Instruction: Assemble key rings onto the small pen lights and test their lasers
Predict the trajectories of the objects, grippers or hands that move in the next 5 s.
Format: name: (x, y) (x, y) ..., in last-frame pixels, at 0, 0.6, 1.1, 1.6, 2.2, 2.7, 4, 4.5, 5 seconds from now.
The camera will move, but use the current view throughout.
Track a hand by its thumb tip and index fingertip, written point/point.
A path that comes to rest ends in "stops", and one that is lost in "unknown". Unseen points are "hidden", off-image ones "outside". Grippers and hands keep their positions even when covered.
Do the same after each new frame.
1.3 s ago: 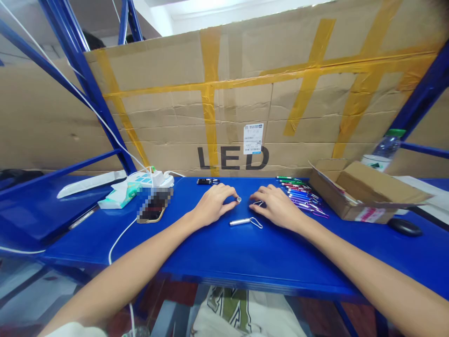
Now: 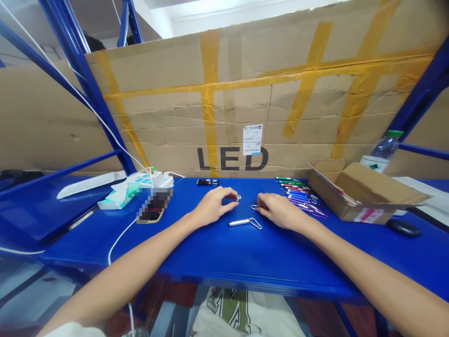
metal key ring clip: (254, 207) (254, 207) (254, 207) (254, 207) (254, 207) (254, 207) (254, 207) (254, 207) (251, 198)
left hand: (238, 203)/(238, 199) (241, 207)/(242, 203) (242, 208)/(244, 204) (242, 206)/(245, 203) (241, 204)/(242, 200) (241, 193)/(244, 204) (244, 199)/(242, 202) (243, 205)/(239, 206) (244, 200)/(242, 202)
right hand: (258, 208)/(261, 209) (252, 195)/(248, 198) (247, 198)/(245, 200) (247, 199)/(246, 198) (254, 202)/(255, 205) (251, 194)/(252, 198) (247, 196)/(250, 202) (256, 200)/(253, 201) (252, 199)/(256, 203)

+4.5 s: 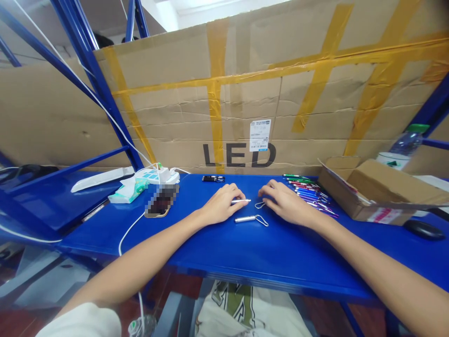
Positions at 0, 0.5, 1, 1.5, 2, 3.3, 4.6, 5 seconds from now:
silver pen light: (241, 201) (245, 197) (245, 196) (245, 198) (244, 194) (241, 210) (248, 204) (258, 186)
metal key ring clip: (260, 205) (259, 195) (253, 196) (251, 196) (250, 192) (254, 210) hidden hidden
left hand: (249, 202)/(245, 203) (250, 197)/(248, 199) (252, 197)/(249, 198) (254, 200)/(249, 201) (252, 200)/(250, 198) (250, 211)/(248, 210) (249, 204)/(244, 204) (235, 182)/(238, 189)
right hand: (263, 198)/(259, 199) (258, 196)/(262, 200) (254, 197)/(252, 203) (254, 198)/(253, 198) (255, 194)/(254, 192) (257, 195)/(257, 199) (249, 206)/(249, 209) (258, 188)/(255, 193)

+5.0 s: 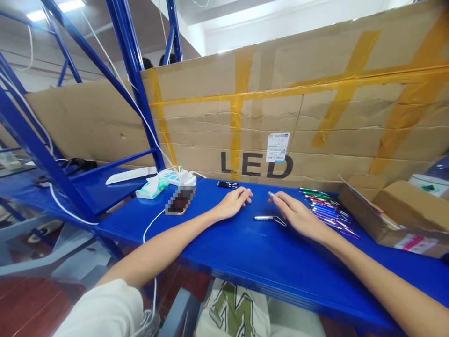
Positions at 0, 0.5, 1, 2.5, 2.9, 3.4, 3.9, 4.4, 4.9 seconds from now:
silver pen light: (274, 196) (266, 207) (267, 207) (266, 209) (265, 211) (263, 210) (266, 210) (264, 214) (268, 214)
left hand: (250, 189)/(252, 197) (239, 176)/(250, 190) (229, 172)/(251, 185) (229, 171)/(254, 186) (229, 171)/(253, 185) (230, 170)/(254, 185) (229, 170)/(253, 186) (229, 174)/(252, 189) (228, 174)/(252, 190)
right hand: (273, 197)/(270, 202) (266, 210)/(266, 217) (267, 210)/(265, 215) (268, 213)/(265, 217) (267, 213)/(264, 218) (264, 213)/(260, 217) (265, 213)/(263, 214) (266, 219)/(263, 218) (269, 219)/(266, 220)

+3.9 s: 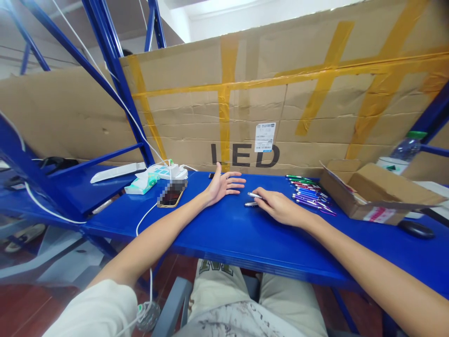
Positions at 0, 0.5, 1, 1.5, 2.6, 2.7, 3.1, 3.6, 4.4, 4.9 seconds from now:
silver pen light: (255, 196) (253, 199) (256, 195) (256, 193) (255, 191) (262, 194) (278, 196) (288, 199) (278, 190) (270, 184)
silver pen light: (251, 204) (251, 204) (251, 204) (251, 204) (251, 204) (251, 204) (251, 204) (251, 204) (265, 199) (262, 200)
left hand: (219, 161)/(242, 175) (219, 164)/(242, 178) (218, 164)/(242, 178) (218, 163)/(242, 178) (221, 163)/(241, 179) (224, 164)/(240, 180) (228, 166)/(241, 181) (230, 167)/(242, 182) (227, 165)/(241, 181) (219, 163)/(241, 178)
right hand: (254, 199)/(252, 200) (255, 204)/(252, 204) (258, 204)/(255, 206) (259, 202)/(256, 204) (260, 203)/(253, 201) (267, 203)/(263, 205) (282, 205)/(284, 208) (286, 204)/(287, 208) (265, 201)/(261, 202) (264, 201)/(260, 205)

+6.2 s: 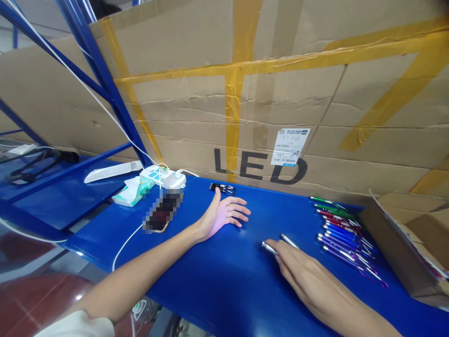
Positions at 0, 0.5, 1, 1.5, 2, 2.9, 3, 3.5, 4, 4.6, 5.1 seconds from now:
silver pen light: (270, 248) (270, 248) (271, 249) (272, 251) (274, 248) (271, 248) (270, 248) (270, 247) (274, 252) (289, 252) (320, 260)
black pen light: (214, 189) (214, 189) (214, 189) (214, 189) (214, 189) (214, 189) (214, 189) (214, 189) (214, 189) (226, 192) (225, 193)
black pen light: (217, 185) (217, 185) (217, 185) (217, 185) (217, 185) (217, 185) (217, 185) (217, 185) (217, 185) (227, 188) (226, 189)
right hand: (277, 262)/(263, 244) (277, 261)/(263, 246) (277, 262)/(263, 246) (277, 258)/(263, 249) (279, 256)/(265, 247) (278, 262)/(264, 244) (278, 261)/(264, 245) (277, 259)/(263, 244) (277, 256)/(266, 247) (295, 251)/(292, 250) (303, 255)/(295, 241)

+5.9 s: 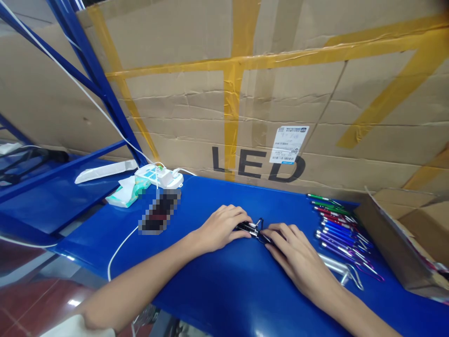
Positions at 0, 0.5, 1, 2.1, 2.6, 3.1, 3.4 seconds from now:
black pen light: (258, 235) (257, 239) (259, 244) (264, 246) (261, 246) (264, 245) (271, 242)
left hand: (254, 238)/(253, 225) (254, 244)/(251, 236) (260, 250)/(256, 242) (250, 228)/(253, 220) (246, 226)/(244, 222) (248, 231)/(246, 224) (248, 230)/(246, 223)
right hand: (268, 244)/(259, 236) (270, 247)/(262, 242) (262, 257)/(258, 244) (269, 251)/(261, 248) (265, 251)/(261, 248) (266, 247)/(261, 246) (270, 246)/(268, 245)

